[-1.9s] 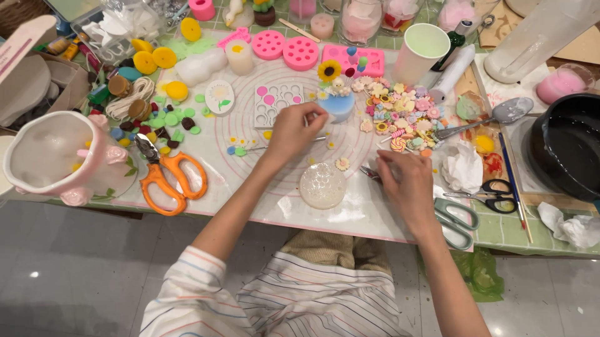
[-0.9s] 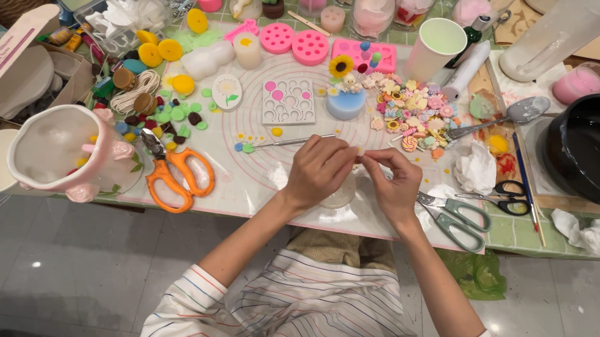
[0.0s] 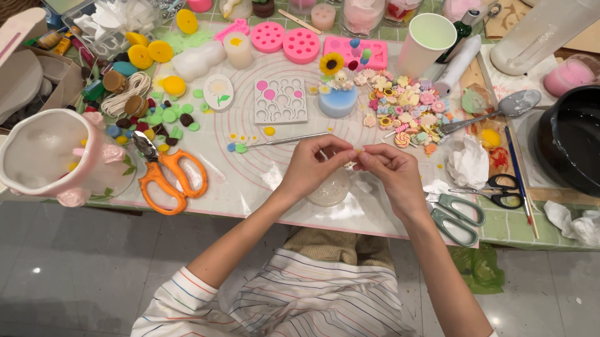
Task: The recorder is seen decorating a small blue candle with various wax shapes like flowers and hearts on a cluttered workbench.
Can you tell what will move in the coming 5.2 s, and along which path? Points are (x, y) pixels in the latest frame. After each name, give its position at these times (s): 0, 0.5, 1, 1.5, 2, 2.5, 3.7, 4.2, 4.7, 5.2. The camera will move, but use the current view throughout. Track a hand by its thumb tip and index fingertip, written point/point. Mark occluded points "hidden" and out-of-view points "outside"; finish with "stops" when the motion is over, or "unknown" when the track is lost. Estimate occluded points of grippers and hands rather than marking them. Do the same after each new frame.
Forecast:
small white wax daisy with yellow center: (358, 152) (311, 105) (332, 99) stops
left hand: (351, 156)/(350, 152) (308, 106)/(309, 109) (330, 101)/(324, 107) (329, 102)/(322, 109) (324, 105)/(321, 107) (326, 98)/(321, 102) (313, 156)/(314, 146) (310, 156)/(312, 145) (315, 147)/(315, 136) (275, 88)/(271, 77)
right hand: (365, 156)/(360, 151) (376, 143)/(383, 133) (358, 130)/(357, 116) (349, 123)/(347, 108) (339, 117)/(336, 100) (339, 116)/(336, 98) (336, 115)/(342, 100) (326, 106)/(335, 95) (373, 157)/(374, 148) (406, 173)/(408, 162)

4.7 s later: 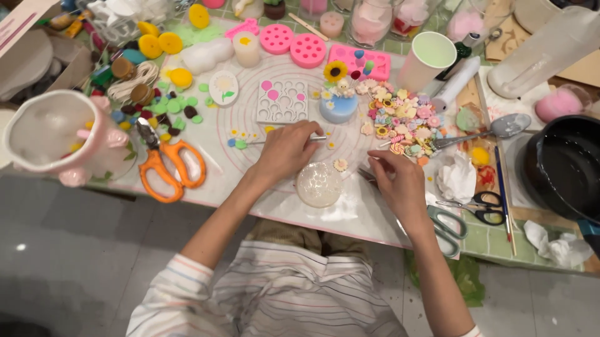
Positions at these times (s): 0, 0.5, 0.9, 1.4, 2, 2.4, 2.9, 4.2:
small white wax daisy with yellow center: (315, 95) (315, 95) (315, 95) (316, 94) (347, 111) stops
left hand: (315, 147)/(315, 136) (279, 85)/(277, 74) (315, 102)/(316, 85) (314, 99)/(309, 88) (344, 123)/(346, 104) (339, 116)/(344, 100) (325, 109)/(326, 100) (302, 85)/(301, 76)
right hand: (372, 161)/(373, 152) (402, 179)/(405, 169) (396, 178)/(397, 167) (387, 170)/(389, 160) (358, 127)/(360, 108) (350, 118)/(352, 105) (349, 119)/(351, 103) (325, 157)/(324, 145)

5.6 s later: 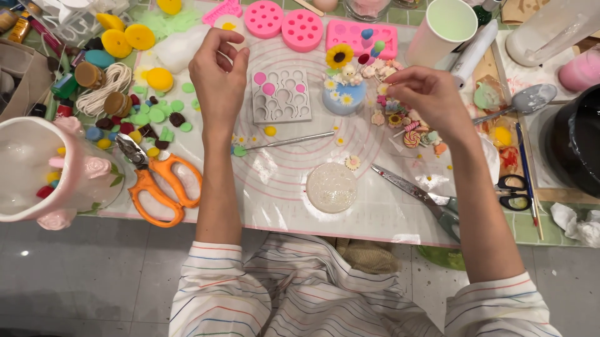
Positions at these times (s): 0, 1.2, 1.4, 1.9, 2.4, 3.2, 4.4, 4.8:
small white wax daisy with yellow center: (382, 89) (357, 97) stops
left hand: (246, 51)/(239, 43) (251, 55)/(244, 47) (275, 66)/(269, 57) (307, 93)/(305, 89) (306, 93)/(303, 89) (317, 94)/(313, 91) (323, 103)/(325, 82) (321, 104)/(324, 83)
right hand: (393, 89)/(388, 82) (366, 95)/(363, 92) (380, 94)/(381, 90) (369, 109)/(376, 99) (377, 93)/(377, 89) (373, 83)/(367, 83) (368, 103)/(368, 87) (365, 103)/(365, 87)

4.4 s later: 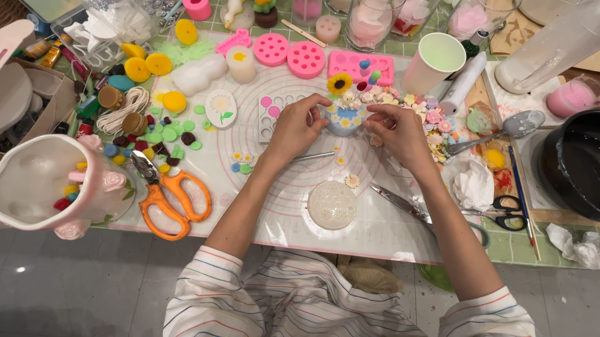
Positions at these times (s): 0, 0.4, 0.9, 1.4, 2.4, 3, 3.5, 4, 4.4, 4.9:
small pale wax flower: hidden hidden hidden hidden hidden hidden (361, 107) (376, 108) (397, 133) (428, 157)
left hand: (327, 123)/(328, 105) (325, 124)/(328, 106) (321, 120)/(323, 104) (314, 115)/(314, 104) (328, 127)/(335, 114) (329, 128)/(334, 114) (329, 129)/(329, 117) (322, 121)/(319, 115) (340, 149)/(337, 140) (423, 161)/(418, 161)
right hand: (368, 124)/(368, 110) (366, 124)/(366, 110) (373, 121)/(373, 108) (384, 121)/(383, 112) (382, 131)/(379, 122) (368, 109)/(369, 104) (362, 113)/(365, 108) (379, 113)/(376, 109) (404, 137)/(398, 133) (433, 170)/(433, 154)

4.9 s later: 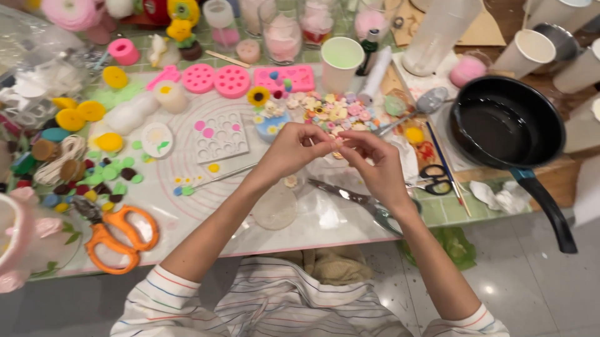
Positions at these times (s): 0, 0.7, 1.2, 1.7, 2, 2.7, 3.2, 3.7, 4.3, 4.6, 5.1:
metal spoon: (412, 112) (412, 112) (422, 118) (429, 98) (483, 57) (496, 107) (494, 93) (492, 100) (500, 97) (506, 103) (508, 102)
small pale wax flower: (337, 142) (421, 163) (445, 173) (445, 171) (442, 169) (460, 168) (513, 166) (531, 168) (510, 164) (508, 161) (507, 160)
left hand: (334, 147)/(333, 147) (390, 128)/(387, 126) (399, 132)/(395, 127) (420, 93)/(419, 94) (499, 49)/(491, 53) (510, 75)/(501, 84) (497, 53)/(489, 71) (495, 55)/(486, 76) (492, 36)/(485, 61) (510, 44)/(498, 67) (512, 43)/(500, 68)
right hand: (342, 152)/(340, 139) (423, 171)/(422, 159) (452, 178)/(443, 169) (451, 175)/(442, 167) (449, 174)/(439, 166) (469, 174)/(455, 166) (526, 170)/(510, 163) (546, 174)/(528, 165) (525, 168)/(508, 163) (522, 166)/(507, 165) (521, 165)/(508, 165)

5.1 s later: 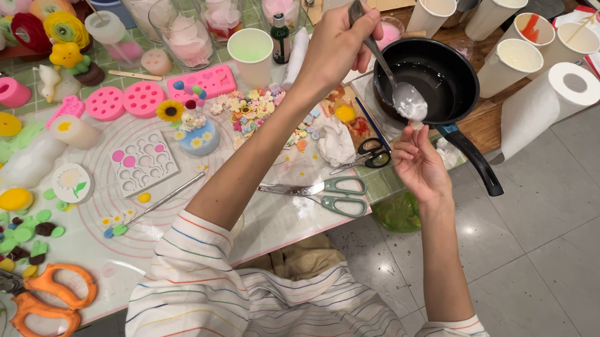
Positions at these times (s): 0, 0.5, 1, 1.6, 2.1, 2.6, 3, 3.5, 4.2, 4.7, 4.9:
metal spoon: (387, 72) (389, 55) (389, 86) (381, 67) (382, 75) (345, 70) (343, 84) (334, 93) stops
small pale wax flower: (416, 124) (420, 125) (411, 123) (405, 128) (403, 129) (402, 128) (397, 127) (317, 103) hidden hidden hidden
left hand: (376, 12)/(375, 39) outside/(369, 24) (380, 55)/(383, 65) (370, 52)/(376, 55) (367, 56)/(373, 57) (339, 68)/(343, 65) (336, 116)/(343, 104) (299, 120)/(309, 106) (116, 112)/(107, 101) (123, 114)/(119, 104) (127, 116)/(123, 106)
right hand: (430, 126)/(417, 129) (431, 128)/(417, 122) (423, 126)/(408, 121) (416, 128)/(400, 126) (416, 128)/(399, 127) (415, 128)/(398, 127) (410, 125)/(394, 127) (327, 103)/(316, 101) (182, 140)/(183, 128) stops

